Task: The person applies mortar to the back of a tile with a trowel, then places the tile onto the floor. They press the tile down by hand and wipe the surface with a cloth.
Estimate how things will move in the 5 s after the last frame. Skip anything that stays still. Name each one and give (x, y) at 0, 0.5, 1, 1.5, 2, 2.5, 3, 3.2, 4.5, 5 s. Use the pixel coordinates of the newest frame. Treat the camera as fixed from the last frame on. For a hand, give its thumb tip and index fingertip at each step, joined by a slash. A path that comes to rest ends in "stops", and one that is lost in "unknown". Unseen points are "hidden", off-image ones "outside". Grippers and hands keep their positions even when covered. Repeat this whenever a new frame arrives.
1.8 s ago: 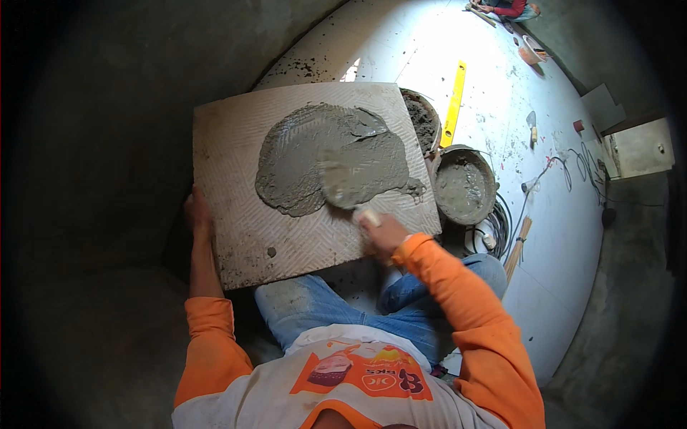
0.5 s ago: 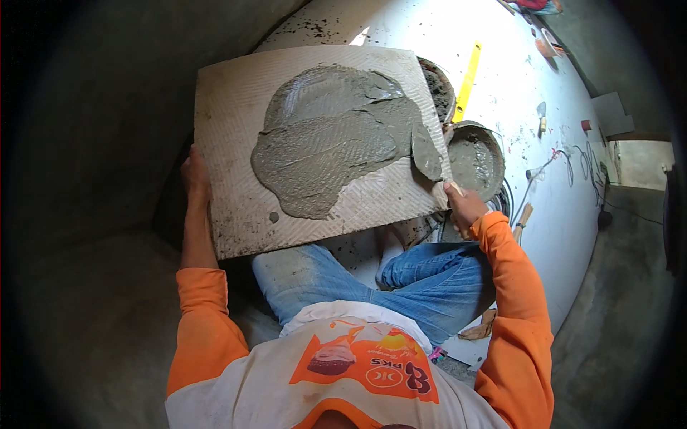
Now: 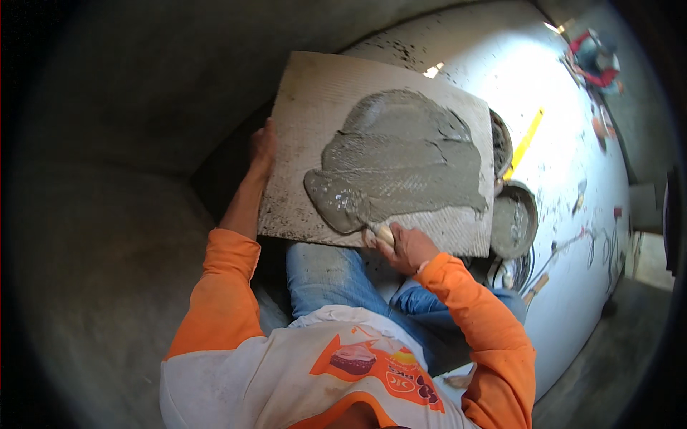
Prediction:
large square tile: (384, 156) (378, 146) (404, 146) (409, 148) (401, 145) (396, 147) (419, 148) (427, 147) (433, 146) (433, 146)
mortar trowel with wooden handle: (349, 212) (401, 117) (454, 105) (440, 161) (392, 104) (443, 111) (527, 171) (569, 217) (559, 220) (542, 226)
left hand: (264, 118)/(261, 119) (264, 116)/(269, 126) (292, 107)/(289, 115) (296, 103)/(293, 112) (281, 104)/(275, 104) (281, 104)/(283, 116) (305, 100)/(298, 105) (313, 99)/(304, 102) (329, 102)/(319, 105) (326, 100)/(316, 102)
right hand: (378, 239)/(395, 234) (419, 145)/(434, 147) (468, 128)/(479, 132) (461, 190)/(466, 199) (399, 127)/(411, 144) (445, 130)/(454, 146) (540, 201)/(544, 206) (568, 242)/(575, 244) (561, 242)/(567, 237) (537, 241)/(539, 244)

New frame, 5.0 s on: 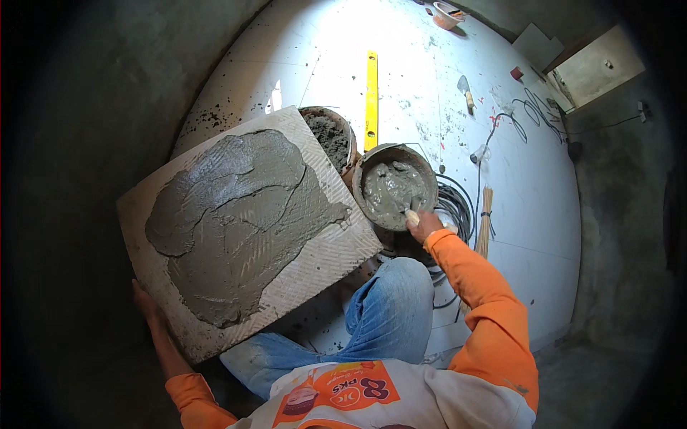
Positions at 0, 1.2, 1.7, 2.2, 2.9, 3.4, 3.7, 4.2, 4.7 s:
large square tile: (243, 223) (190, 281) (167, 343) (170, 354) (164, 354) (158, 350) (159, 350) (154, 347) (154, 338)
mortar trowel with wooden handle: (405, 199) (242, 250) (157, 369) (154, 365) (147, 348) (137, 329) (131, 312) (142, 344) (120, 288)
left hand: (134, 281)/(137, 278) (119, 313)/(133, 305) (114, 353)/(134, 338) (127, 373)/(144, 361) (135, 383)/(151, 373) (133, 380)/(147, 369) (134, 377)/(151, 369) (134, 376)/(147, 369) (132, 373)/(145, 366)
right hand: (408, 221)/(417, 217) (285, 286)/(305, 294) (185, 382)/(179, 371) (188, 373)/(171, 365) (172, 360)/(168, 345) (149, 327)/(149, 310) (147, 316)/(152, 300) (158, 347)/(159, 331) (133, 286)/(140, 269)

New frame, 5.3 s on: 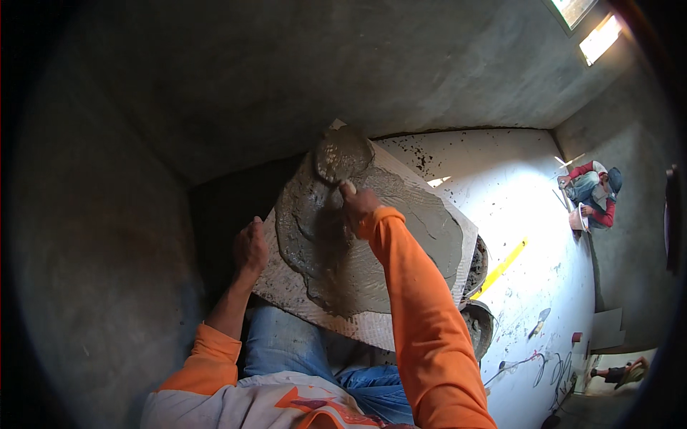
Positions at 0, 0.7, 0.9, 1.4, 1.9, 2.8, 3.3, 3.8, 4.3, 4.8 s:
large square tile: (363, 238) (353, 244) (364, 240) (384, 235) (403, 240) (417, 252) (415, 251) (424, 257) (422, 250) (418, 249)
mortar trowel with wooden handle: (342, 161) (318, 206) (333, 193) (416, 184) (393, 176) (475, 232) (493, 245) (501, 247) (499, 264) (497, 254)
left hand: (255, 218)/(261, 226) (248, 217)/(255, 228) (257, 218)/(263, 223) (273, 210)/(273, 218) (291, 213)/(290, 218) (310, 217)/(307, 222) (304, 215)/(302, 219) (319, 223)/(317, 227) (316, 214)/(313, 217) (315, 211)/(310, 215)
right hand: (345, 187)/(351, 206) (343, 228)/(346, 249) (355, 219)/(366, 229) (421, 204)/(428, 216) (406, 195)/(406, 212) (478, 247)/(473, 260) (497, 263)/(490, 278) (502, 263)/(500, 273) (500, 280)/(492, 292) (497, 274)/(487, 290)

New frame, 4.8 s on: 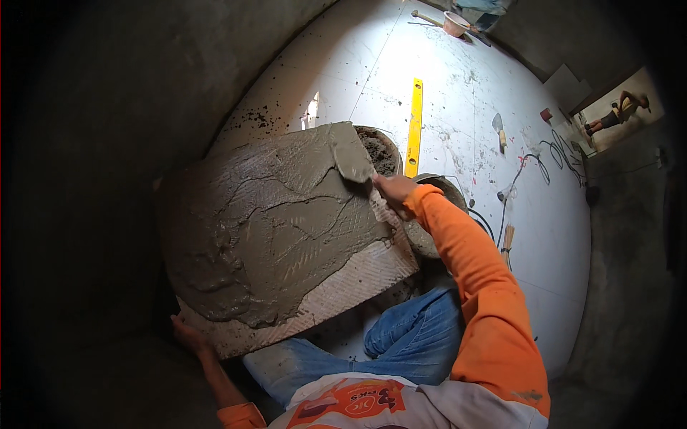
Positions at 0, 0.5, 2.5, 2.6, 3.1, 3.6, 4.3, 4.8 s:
large square tile: (281, 234) (293, 234) (316, 233) (313, 230) (308, 237) (291, 249) (285, 249) (296, 246)
mortar trowel with wooden handle: (353, 159) (382, 195) (461, 212) (452, 215) (456, 232) (389, 281) (363, 267) (398, 259)
left hand: (172, 317)/(182, 311) (181, 315)/(194, 308) (189, 313)/(203, 307) (189, 314)/(201, 310) (190, 320)/(199, 315) (189, 318)/(199, 315) (187, 321)/(196, 318) (192, 314)/(201, 313)
right hand: (371, 179)/(384, 197) (388, 219)/(397, 232) (471, 233)/(481, 232) (461, 238)/(471, 238) (476, 247)/(479, 252) (439, 284)/(439, 267) (406, 274)/(414, 260) (440, 270)/(449, 266)

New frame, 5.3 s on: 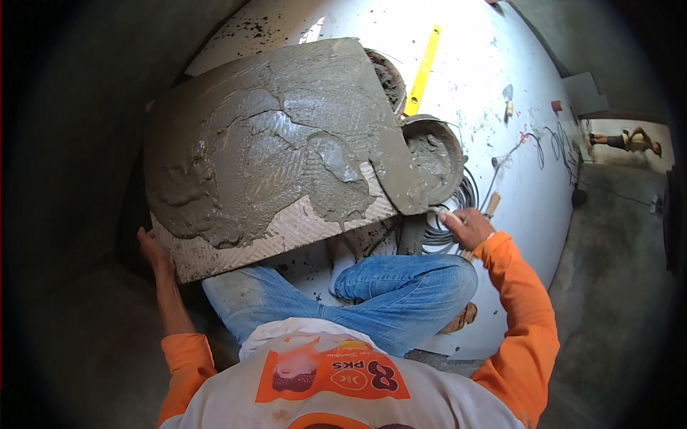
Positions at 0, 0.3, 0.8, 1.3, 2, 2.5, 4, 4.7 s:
large square tile: (274, 156) (275, 155) (273, 148) (261, 141) (247, 132) (232, 143) (211, 154) (247, 172)
mortar trowel with wooden handle: (404, 188) (410, 180) (442, 167) (375, 170) (408, 141) (325, 163) (257, 218) (289, 231)
left hand: (141, 229)/(157, 224) (152, 226)/(166, 226) (159, 233)/(167, 231) (155, 227)/(156, 226) (137, 225)/(141, 224) (123, 245)/(130, 239) (119, 244)/(132, 251) (144, 202)/(155, 207)
right hand: (441, 218)/(451, 231) (436, 222)/(444, 237) (443, 238)/(459, 231) (383, 223)/(394, 208) (436, 161)/(430, 176) (352, 194)/(366, 192) (301, 244)/(319, 238) (317, 263)/(333, 259)

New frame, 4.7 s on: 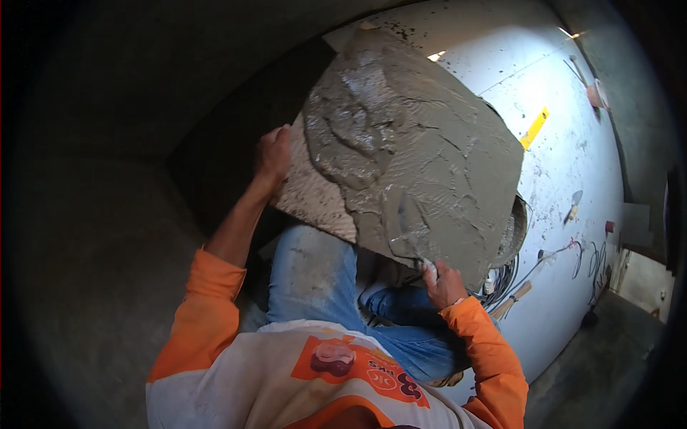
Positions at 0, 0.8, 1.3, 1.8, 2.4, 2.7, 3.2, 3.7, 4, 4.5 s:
large square tile: (406, 163) (376, 168) (353, 169) (338, 170) (324, 174) (326, 172) (329, 168) (342, 159) (344, 151) (375, 151)
mortar trowel with wooden handle: (409, 231) (370, 227) (311, 171) (370, 138) (256, 203) (271, 213) (273, 189) (316, 147) (346, 190) (343, 200)
left hand: (284, 126)/(286, 138) (247, 162)/(270, 173) (222, 189)/(255, 186) (217, 195)/(249, 191) (212, 202)/(244, 195) (213, 200)/(242, 195) (217, 198)/(248, 192) (222, 186)/(255, 181) (228, 180)/(262, 173) (247, 170)/(278, 163)
right hand: (424, 268)/(433, 271) (424, 241)/(445, 228) (355, 171)/(374, 159) (389, 154)/(400, 185) (286, 211)/(315, 226) (308, 222)/(336, 216) (311, 194)/(332, 182) (343, 165)/(363, 184) (377, 207)/(399, 208) (385, 206)/(408, 204)

